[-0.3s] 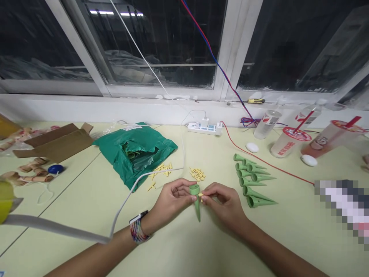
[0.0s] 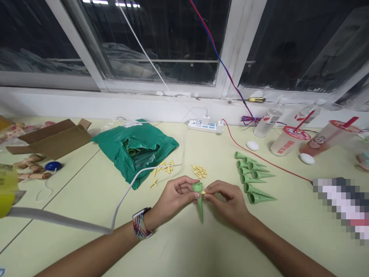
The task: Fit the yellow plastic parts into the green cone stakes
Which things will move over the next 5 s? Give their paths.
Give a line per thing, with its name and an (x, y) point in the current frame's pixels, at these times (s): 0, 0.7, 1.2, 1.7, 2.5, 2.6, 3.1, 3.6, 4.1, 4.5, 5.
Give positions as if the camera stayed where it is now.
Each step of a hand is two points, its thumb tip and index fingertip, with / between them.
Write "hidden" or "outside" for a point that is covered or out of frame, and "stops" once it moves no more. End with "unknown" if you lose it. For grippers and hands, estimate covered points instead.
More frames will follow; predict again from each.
green cone stake: (199, 200) (193, 181) (187, 175) (187, 178) (192, 183) (191, 183) stops
small yellow plastic pin: hidden hidden (205, 173) (203, 176) (201, 181) stops
left hand: (202, 195)/(201, 185) (199, 184)/(199, 172) (194, 179)/(192, 165) (194, 179)/(188, 166) (198, 183)/(193, 169) stops
right hand: (205, 195)/(205, 198) (211, 174)/(208, 175) (207, 173)/(206, 172) (205, 179)/(205, 178) (203, 183)/(202, 183) (204, 182)/(201, 184) (201, 183)/(200, 182) (200, 184)/(199, 180) (203, 179)/(203, 185) (204, 178)/(203, 186) (202, 185)/(200, 181)

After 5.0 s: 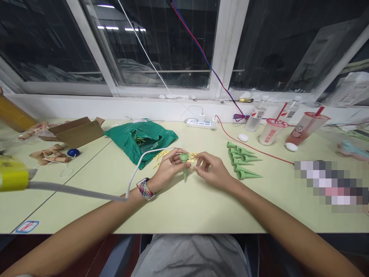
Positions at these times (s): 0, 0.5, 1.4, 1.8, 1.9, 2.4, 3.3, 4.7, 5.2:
green cone stake: (184, 165) (188, 169) (189, 169) (189, 163) (190, 167) (191, 163) (192, 131) (187, 125) (187, 127)
small yellow plastic pin: (193, 162) (194, 167) (192, 166) (191, 166) (191, 165) (192, 167) (197, 137) (195, 128) (195, 126)
left hand: (192, 165)/(188, 155) (195, 169)/(192, 160) (193, 168)/(190, 161) (193, 169)/(188, 158) (194, 168)/(190, 159) (196, 169)/(188, 159) (194, 141)/(195, 132) (194, 127)/(193, 120) (192, 125)/(194, 123)
right hand: (196, 166)/(195, 164) (196, 170)/(199, 173) (194, 168)/(198, 174) (194, 165)/(200, 173) (193, 170)/(199, 174) (194, 165)/(201, 173) (196, 136)/(204, 141) (195, 125)/(200, 133) (193, 127)/(200, 134)

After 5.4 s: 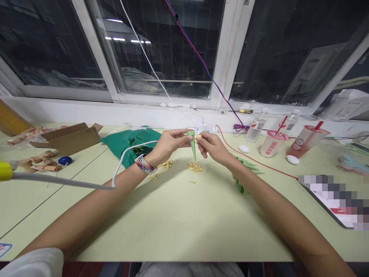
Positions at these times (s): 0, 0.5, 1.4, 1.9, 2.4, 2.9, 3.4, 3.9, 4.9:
green cone stake: (234, 156) (234, 156) (234, 156) (232, 155) (219, 144) (182, 135) (169, 128) (167, 127) (180, 131)
small yellow plastic valve part: hidden hidden hidden hidden hidden hidden hidden (165, 169) (187, 128)
left hand: (195, 137)/(196, 132) (193, 136)/(187, 132) (187, 139)/(186, 135) (189, 139)/(188, 138) (190, 142)/(189, 139) (188, 133)/(184, 125) (173, 128)/(172, 118) (171, 127)/(168, 119) (185, 130)/(180, 120)
right hand: (195, 137)/(201, 145) (193, 141)/(197, 141) (199, 145)/(200, 143) (226, 152)/(224, 149) (219, 145)/(215, 142) (186, 122)/(191, 122) (175, 162)/(171, 161) (166, 173)/(168, 171) (186, 130)/(188, 127)

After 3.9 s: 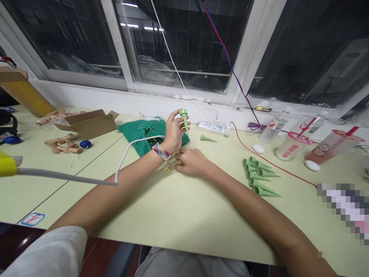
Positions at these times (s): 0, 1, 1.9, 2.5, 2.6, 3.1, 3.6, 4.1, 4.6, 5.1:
green cone stake: (184, 119) (202, 123) (204, 124) (207, 126) (207, 126) (207, 124) (212, 127) (206, 124) (204, 124) (205, 127)
small yellow plastic valve part: (176, 161) (204, 121) (205, 120) (204, 122) (205, 123) hidden hidden hidden hidden hidden
left hand: (186, 119)/(183, 110) (201, 123)/(196, 112) (204, 125)/(194, 121) (207, 126)/(196, 123) (207, 127)/(197, 123) (207, 124)/(200, 119) (212, 132)/(206, 123) (207, 125)/(200, 119) (205, 122)/(198, 116) (208, 128)/(198, 119)
right hand: (177, 165)/(179, 162) (202, 123)/(205, 121) (204, 121)/(207, 120) (203, 124)/(206, 124) (203, 124)/(206, 124) (209, 154)/(211, 151) (204, 160)/(204, 158) (214, 124)/(219, 121) (213, 123)/(219, 120) (207, 128)/(213, 124)

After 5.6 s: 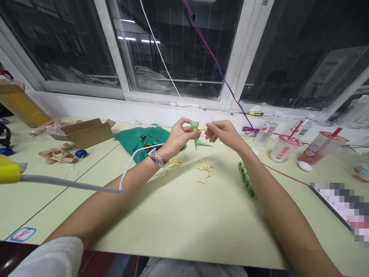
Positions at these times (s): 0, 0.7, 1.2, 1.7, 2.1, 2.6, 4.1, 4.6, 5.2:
right hand: (204, 126)/(206, 134) (205, 123)/(207, 135) (204, 126)/(206, 130) (203, 126)/(212, 137) (200, 125)/(214, 134) (202, 128)/(211, 134) (200, 124)/(207, 135) (199, 118)/(206, 133) (199, 124)/(200, 139)

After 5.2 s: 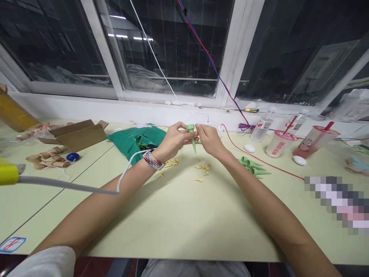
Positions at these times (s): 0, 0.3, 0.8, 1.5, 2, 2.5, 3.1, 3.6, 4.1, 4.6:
green cone stake: (192, 136) (194, 135) (188, 128) (204, 135) (204, 138) stops
green cone stake: hidden hidden hidden hidden hidden (249, 159) (236, 141) (198, 128) (193, 126) (180, 119)
small yellow plastic pin: (195, 130) (195, 130) (191, 123) hidden hidden hidden hidden hidden hidden hidden
left hand: (202, 135)/(187, 131) (202, 135)/(187, 131) (196, 126)/(183, 129) (193, 132)/(187, 129) (192, 135)/(189, 131) (193, 134)/(190, 131) (195, 134)/(192, 130) (203, 128)/(198, 124) (191, 120)/(192, 115) (185, 111)/(179, 106)
right hand: (194, 123)/(197, 138) (194, 122)/(198, 139) (190, 136)/(194, 135) (211, 140)/(208, 140) (216, 138)/(211, 135) (249, 159)/(248, 157) (234, 145)/(235, 142) (194, 132)/(200, 129) (190, 133)/(197, 133) (173, 167)/(169, 166)

